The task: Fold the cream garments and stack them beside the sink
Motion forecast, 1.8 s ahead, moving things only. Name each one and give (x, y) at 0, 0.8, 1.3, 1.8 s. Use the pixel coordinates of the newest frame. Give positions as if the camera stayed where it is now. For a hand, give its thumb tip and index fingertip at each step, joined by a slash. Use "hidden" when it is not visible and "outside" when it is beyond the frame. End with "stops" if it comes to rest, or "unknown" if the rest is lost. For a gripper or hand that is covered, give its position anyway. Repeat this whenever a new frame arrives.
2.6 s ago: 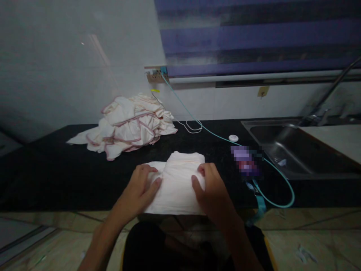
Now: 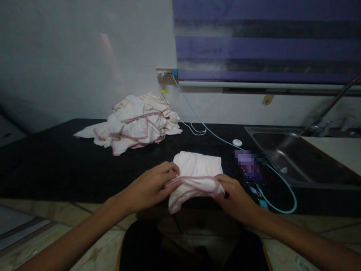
cream garment with pink trim: (196, 178) (197, 174) (200, 171) (203, 170)
left hand: (178, 182)/(180, 185) (175, 178)/(177, 179) (191, 192)/(191, 181) (189, 171)/(191, 169)
right hand: (212, 191)/(208, 195) (210, 176)/(219, 186) (215, 175)/(212, 175) (214, 185)/(207, 183)

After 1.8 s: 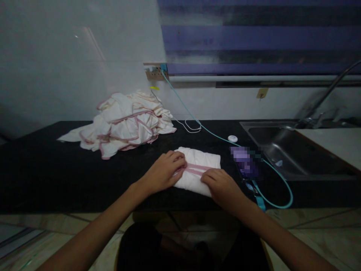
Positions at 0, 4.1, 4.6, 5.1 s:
cream garment with pink trim: (198, 170) (226, 126) (218, 127) (225, 124)
left hand: (183, 172)/(185, 170) (226, 122)/(226, 118) (188, 142)/(186, 149) (187, 144)/(186, 149)

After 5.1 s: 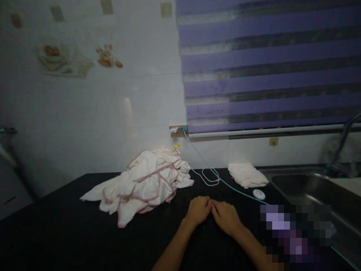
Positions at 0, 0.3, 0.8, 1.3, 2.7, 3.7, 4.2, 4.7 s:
cream garment with pink trim: hidden hidden hidden hidden (171, 165) (180, 194) (188, 221) (188, 245)
left hand: (211, 202)/(210, 209) (213, 202)/(212, 209) (214, 203)/(213, 208) (216, 202)/(212, 207) (177, 156)/(172, 147) unknown
right hand: (212, 209)/(210, 212) (217, 203)/(218, 207) (217, 204)/(220, 208) (217, 202)/(219, 205) (217, 200)/(218, 204) (216, 201)/(217, 205) (211, 196)/(205, 192) (204, 207)/(202, 209)

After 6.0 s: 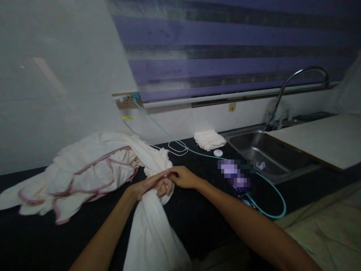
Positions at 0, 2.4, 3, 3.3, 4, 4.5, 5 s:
cream garment with pink trim: (152, 218) (163, 210) (164, 215) (167, 210) (165, 204) (166, 214) (175, 192)
left hand: (170, 173)/(169, 195) (171, 176)/(168, 179) (171, 167)/(171, 157) (185, 176)/(178, 167) (153, 155)/(143, 156) (175, 169)/(175, 171) (203, 217)/(199, 221)
right hand: (170, 179)/(167, 180) (169, 166)/(169, 167) (171, 172)/(170, 165) (192, 151)/(193, 151) (183, 157)/(182, 158) (174, 184)/(172, 171) (190, 161)/(185, 154)

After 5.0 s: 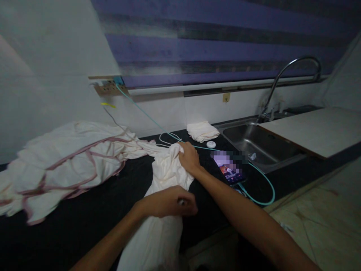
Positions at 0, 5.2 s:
cream garment with pink trim: (165, 184) (143, 168)
right hand: (181, 153)/(176, 145) (172, 147)/(172, 147)

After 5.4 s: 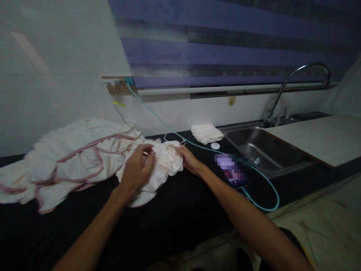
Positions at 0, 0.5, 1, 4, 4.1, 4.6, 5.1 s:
cream garment with pink trim: (157, 166) (149, 164) (151, 163) (175, 186) (174, 190) (180, 185) (182, 188)
left hand: (154, 155)/(152, 148) (170, 160)/(166, 153) (179, 177)/(175, 173) (223, 249)/(221, 230) (231, 240)/(224, 231) (231, 201)/(219, 184) (175, 187)/(170, 176)
right hand: (174, 147)/(172, 149) (181, 141)/(172, 150) (183, 152)/(180, 146) (190, 149)/(184, 148) (192, 162)/(185, 162) (194, 136)/(197, 136) (196, 165)/(191, 159)

